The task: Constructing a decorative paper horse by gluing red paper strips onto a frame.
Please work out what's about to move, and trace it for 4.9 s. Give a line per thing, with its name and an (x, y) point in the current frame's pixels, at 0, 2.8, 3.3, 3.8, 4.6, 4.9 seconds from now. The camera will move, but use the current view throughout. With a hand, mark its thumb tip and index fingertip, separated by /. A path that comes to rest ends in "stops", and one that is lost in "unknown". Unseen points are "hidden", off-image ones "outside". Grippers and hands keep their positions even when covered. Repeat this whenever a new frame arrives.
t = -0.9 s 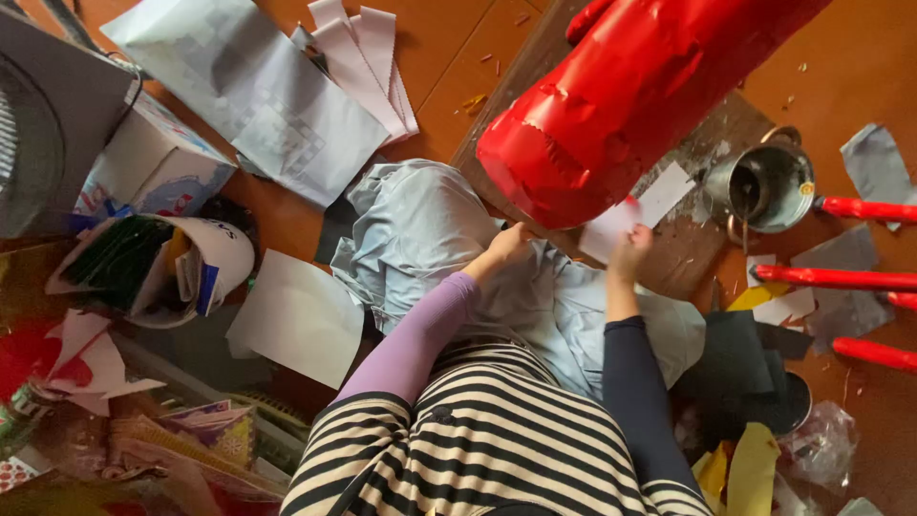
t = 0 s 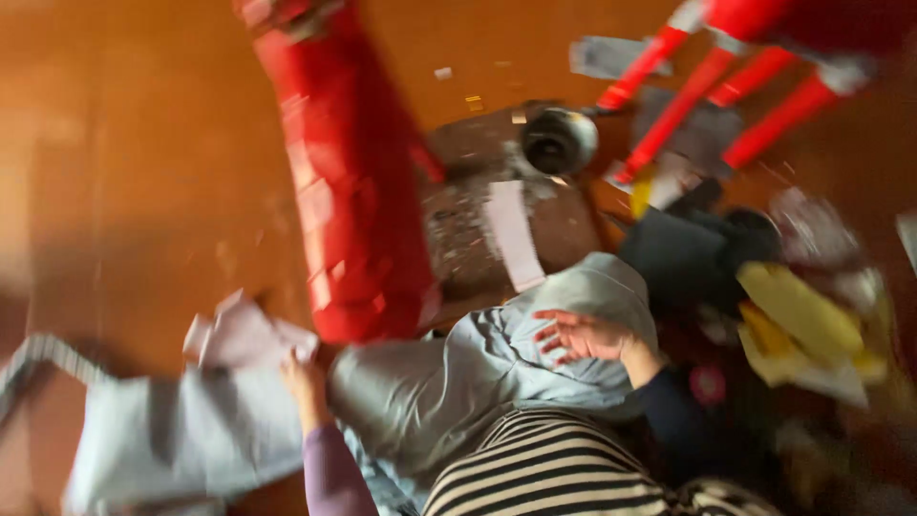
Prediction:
bunch of red paper strips with pale backs: hidden hidden hidden (448, 358) (555, 297) (573, 301)
right hand: (556, 322)/(529, 315) (538, 300)/(510, 298) (517, 306)/(494, 302) (481, 368)/(449, 338) (622, 313)/(618, 286) (673, 344)/(680, 319)

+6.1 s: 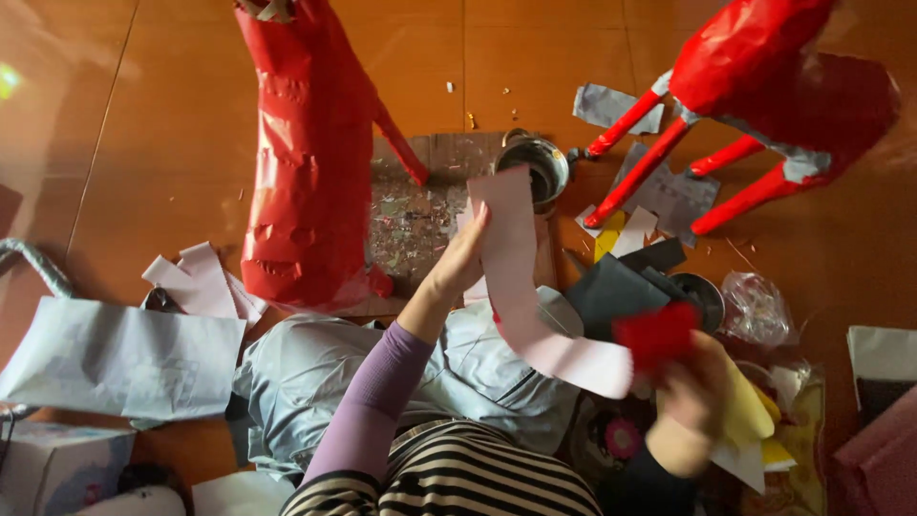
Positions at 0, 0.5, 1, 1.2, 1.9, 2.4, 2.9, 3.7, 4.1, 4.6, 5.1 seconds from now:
long red paper strip: hidden hidden hidden hidden hidden hidden (512, 236) (727, 436) (717, 418) (741, 449) (741, 449)
bunch of red paper strips with pale backs: (533, 333) (524, 252) (511, 265) (510, 255) (502, 260) (438, 204) (523, 312) (559, 315) (532, 325) (545, 318) (546, 315)
left hand: (480, 207)/(516, 198) (483, 235)/(533, 235) (496, 239)/(525, 240) (495, 242)/(524, 252) (483, 239)/(519, 250) (399, 180)/(461, 172) (415, 206)/(425, 188) (514, 288)/(537, 265) (563, 378)/(588, 341) (570, 334)/(591, 318) (540, 298)/(563, 302)
right hand: (663, 374)/(682, 335) (540, 269)/(553, 247) (540, 263)/(556, 232) (542, 258)/(555, 249) (554, 260)/(558, 257) (496, 317)/(493, 284) (607, 307)/(627, 285) (760, 512)/outside (741, 486)/(803, 477) (602, 337)/(614, 313) (576, 292)/(576, 291)

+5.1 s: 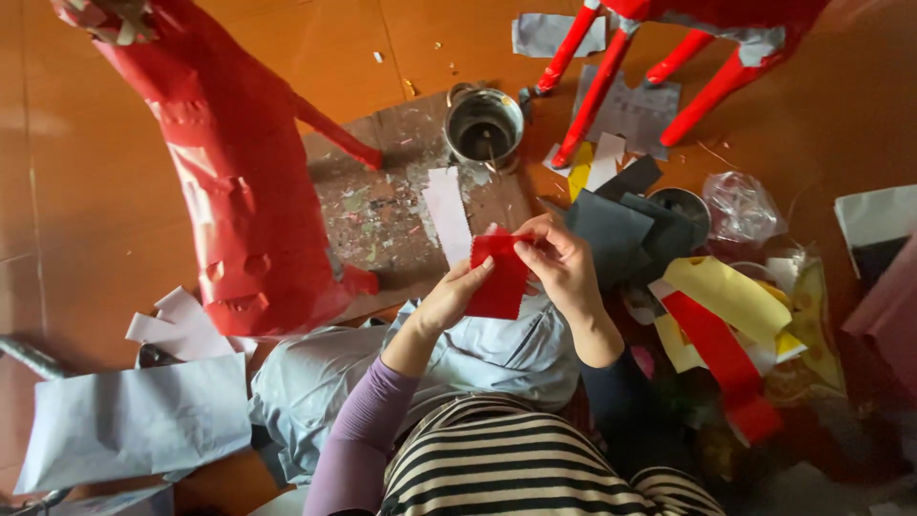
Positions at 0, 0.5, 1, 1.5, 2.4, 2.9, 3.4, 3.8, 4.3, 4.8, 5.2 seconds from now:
red-handled scissors: (586, 383) (586, 383) (586, 383) (586, 383) (586, 383) (586, 383) (586, 383) (586, 383) (584, 367) (591, 388) (618, 324)
bunch of red paper strips with pale backs: (497, 275) (496, 270) (477, 228) (465, 296) (485, 272) (473, 265) (428, 251) (435, 261) (444, 271) (444, 269) (452, 266)
left hand: (489, 260)/(514, 256) (483, 260)/(507, 257) (427, 238)/(483, 242) (429, 213)/(452, 193) (456, 233)/(494, 212) (449, 231)/(464, 204) (402, 216)/(408, 192) (414, 236)/(437, 219) (431, 242)/(437, 233) (438, 242)/(438, 235) (448, 236)/(448, 215)
right hand: (518, 245)/(519, 243) (503, 236)/(503, 234) (470, 309)/(468, 305) (510, 403)/(504, 400) (492, 232)/(493, 220) (495, 239)/(509, 209) (587, 319)/(595, 305) (581, 384)/(581, 386) (570, 386)/(571, 377) (577, 403)/(589, 376) (605, 370)/(597, 331)

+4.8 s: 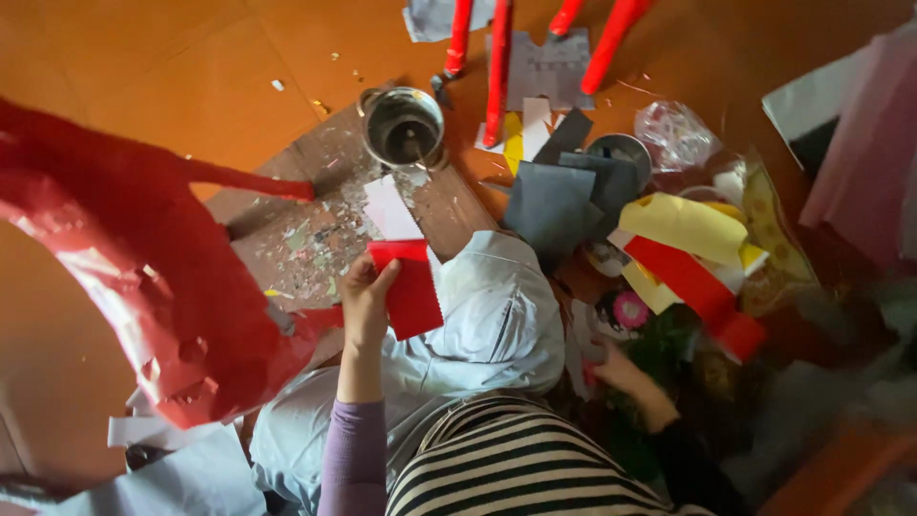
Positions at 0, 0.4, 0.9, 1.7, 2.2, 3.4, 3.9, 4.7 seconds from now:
red-handled scissors: (587, 358) (584, 302) (514, 343) (484, 268) (413, 344) (470, 316) (501, 199) (446, 217)
bunch of red paper strips with pale backs: (407, 288) (410, 287) (419, 303) (443, 309) (430, 280) (435, 298) (414, 334) (434, 293)
left hand: (393, 263)/(391, 256) (396, 259)/(390, 237) (412, 279)/(405, 249) (445, 297)/(439, 267) (408, 271)/(385, 249) (427, 304)/(422, 262) (407, 326)/(401, 306) (407, 300)/(415, 286)
right hand: (587, 366)/(591, 336) (592, 340)/(576, 302) (538, 359)/(514, 338) (477, 296)/(478, 260) (464, 327)/(441, 313) (532, 294)/(486, 326) (509, 203)/(512, 195) (452, 292)/(456, 286)

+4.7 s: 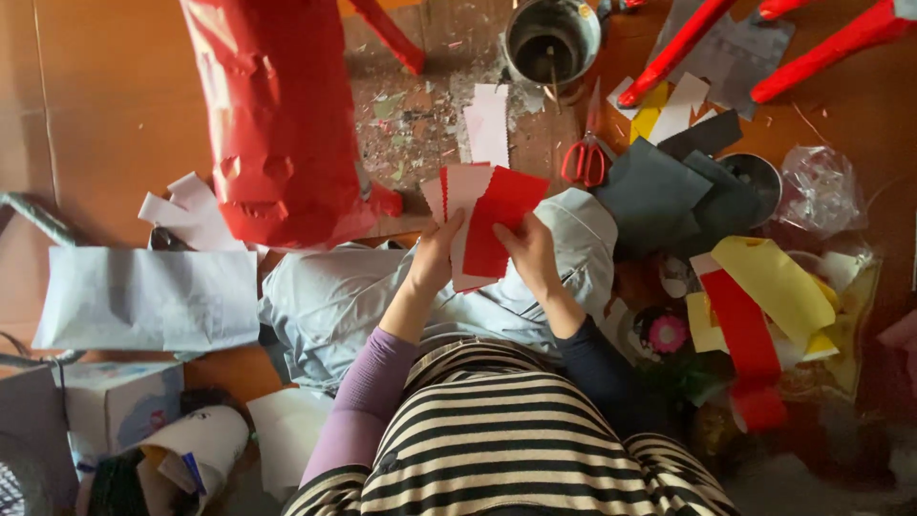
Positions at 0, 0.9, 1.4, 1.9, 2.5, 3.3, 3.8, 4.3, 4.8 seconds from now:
thin glue brush: (553, 79) (553, 79) (553, 79) (553, 79) (553, 79) (555, 84) (480, 192) (445, 215) (434, 220)
left hand: (456, 213)/(469, 202) (454, 214)/(463, 201) (446, 206)/(451, 192) (455, 231)/(457, 224) (464, 261)/(459, 258) (458, 248)/(454, 241) (452, 246)/(453, 243) (461, 238)/(461, 243) (466, 238)/(466, 231)
right hand: (499, 226)/(505, 222) (499, 214)/(502, 207) (513, 207)/(525, 180) (505, 211)/(500, 209) (482, 209)/(482, 193) (568, 122)/(569, 121) (531, 225)/(522, 222) (488, 232)/(483, 226) (483, 239)/(471, 224)

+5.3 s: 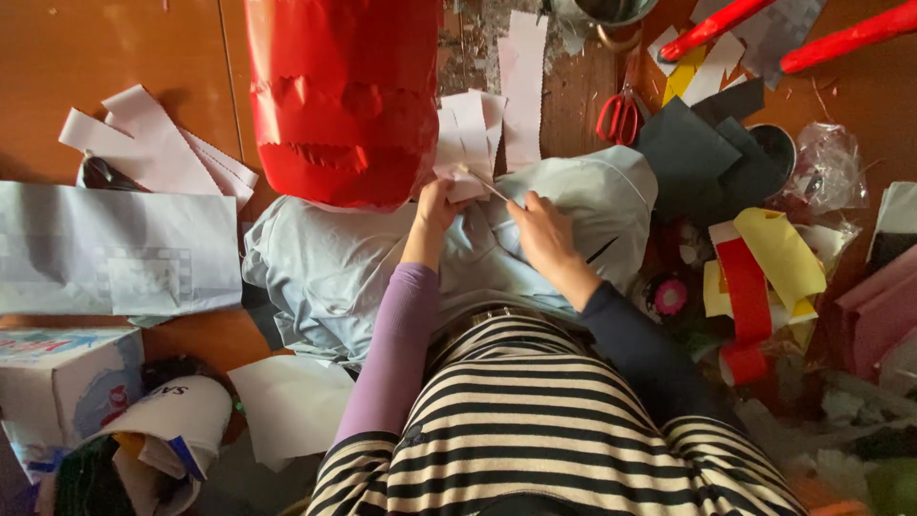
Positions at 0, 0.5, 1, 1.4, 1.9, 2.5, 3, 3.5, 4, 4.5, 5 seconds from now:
thin glue brush: (484, 183) (503, 216) (509, 188) (484, 140) (493, 136) (691, 11) (673, 44) stops
bunch of red paper strips with pale backs: (464, 140) (470, 138) (470, 144) (472, 134) (475, 136) (479, 154) (500, 171) (526, 250) stops
short red paper strip: hidden hidden hidden hidden hidden hidden hidden (466, 195) outside outside outside
left hand: (451, 178)/(454, 169) (448, 170)/(452, 166) (451, 178)/(466, 172) (451, 176)/(463, 174) (453, 174)/(465, 170) (443, 173)/(463, 166) (426, 182)/(438, 176) (457, 195)/(451, 182) outside outside outside
right hand: (522, 221)/(510, 202) (534, 246)/(525, 235) (538, 231)/(523, 208) (478, 169)/(476, 161) (505, 177)/(494, 155) (612, 52)/(611, 30) (472, 200)/(469, 194) (496, 181)/(483, 137) outside outside outside

